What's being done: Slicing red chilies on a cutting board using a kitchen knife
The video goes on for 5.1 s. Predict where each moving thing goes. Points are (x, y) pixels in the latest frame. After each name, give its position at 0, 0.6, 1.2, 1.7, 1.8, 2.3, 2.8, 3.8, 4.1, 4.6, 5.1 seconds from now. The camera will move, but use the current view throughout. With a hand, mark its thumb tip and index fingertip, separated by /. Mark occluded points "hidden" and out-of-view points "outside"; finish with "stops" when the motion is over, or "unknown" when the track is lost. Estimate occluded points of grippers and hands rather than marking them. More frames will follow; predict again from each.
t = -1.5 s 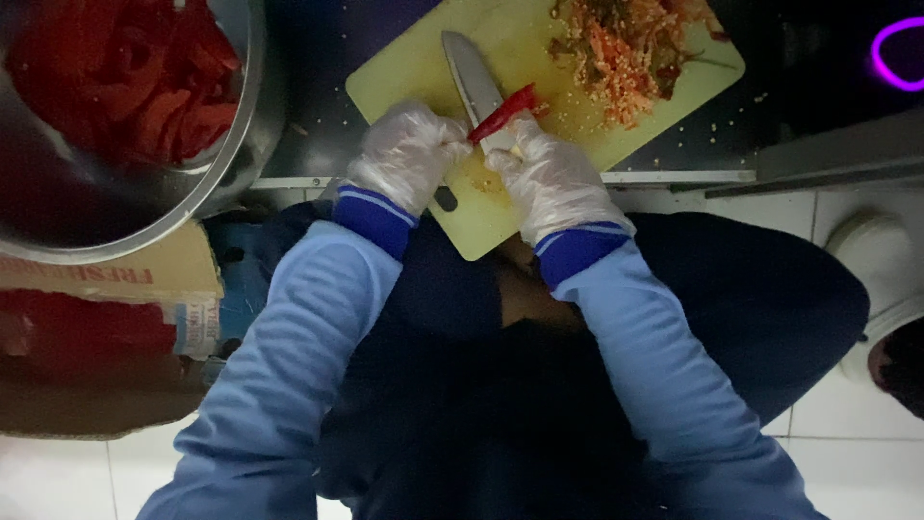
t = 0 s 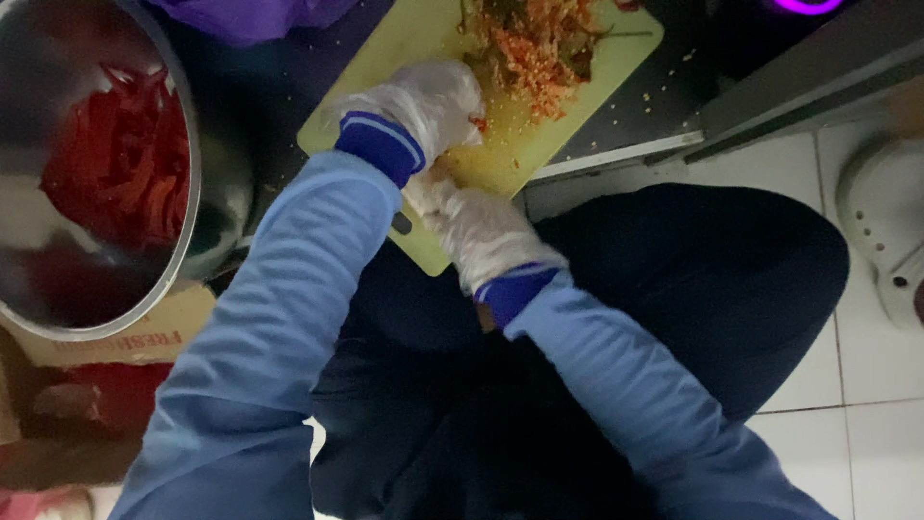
kitchen knife: hidden (482, 135) (424, 98) (427, 78) (437, 61) (435, 74) (490, 30) (451, 97) (446, 59) (486, 51) (479, 58)
red chili half, seed side open: hidden (428, 152) (439, 140) (446, 132) (447, 128) (448, 126) (439, 123) (450, 132) (449, 121) (453, 115) (439, 124)
glossy red chili half: (476, 124) (424, 121) (364, 118) stops
left hand: (475, 139)/(466, 120) (384, 75)/(388, 49) (432, 152)/(433, 155) (448, 148)/(437, 141) (449, 148)/(434, 146) (448, 143)/(434, 142) (448, 162)/(452, 155) (442, 132)/(441, 136) (429, 137)/(430, 144) (444, 134)/(432, 135) (429, 162)/(425, 157)
right hand: (427, 219)/(432, 190) (498, 186)/(516, 176) (455, 141)/(467, 133) (451, 117)/(470, 114) (460, 106)/(481, 102) (463, 117)/(488, 123) (494, 78)/(528, 80) (491, 144)/(489, 145) (478, 100)/(485, 112) (515, 105)/(526, 104) (501, 123)/(521, 125)

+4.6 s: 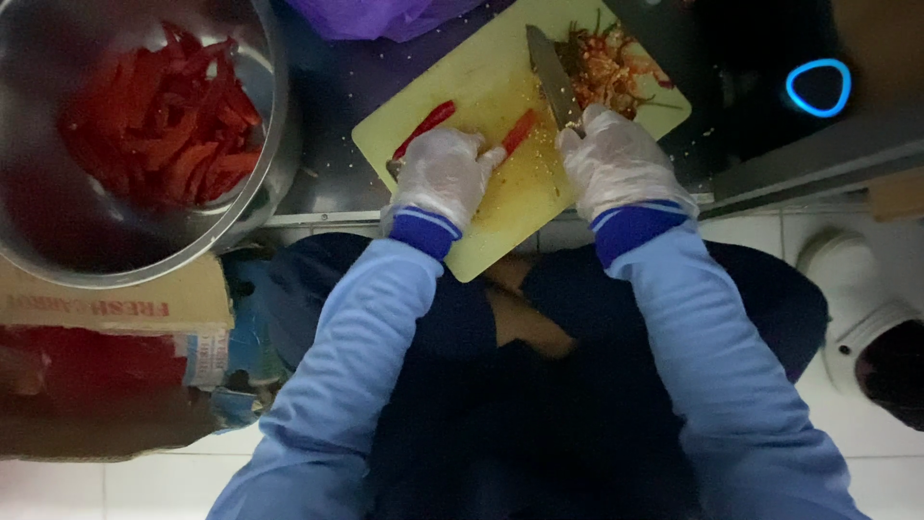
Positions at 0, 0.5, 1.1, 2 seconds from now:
kitchen knife: (557, 87) (553, 91) (516, 141) (533, 130)
red chili half, seed side open: (515, 136) (497, 142) (489, 155) (371, 62)
left hand: (498, 152)/(481, 152) (474, 175)/(469, 170) (468, 162)/(451, 179) (340, 134)/(325, 126)
right hand: (576, 137)/(580, 138) (563, 149)/(574, 155) (545, 191)/(541, 187) (545, 162)/(546, 178)

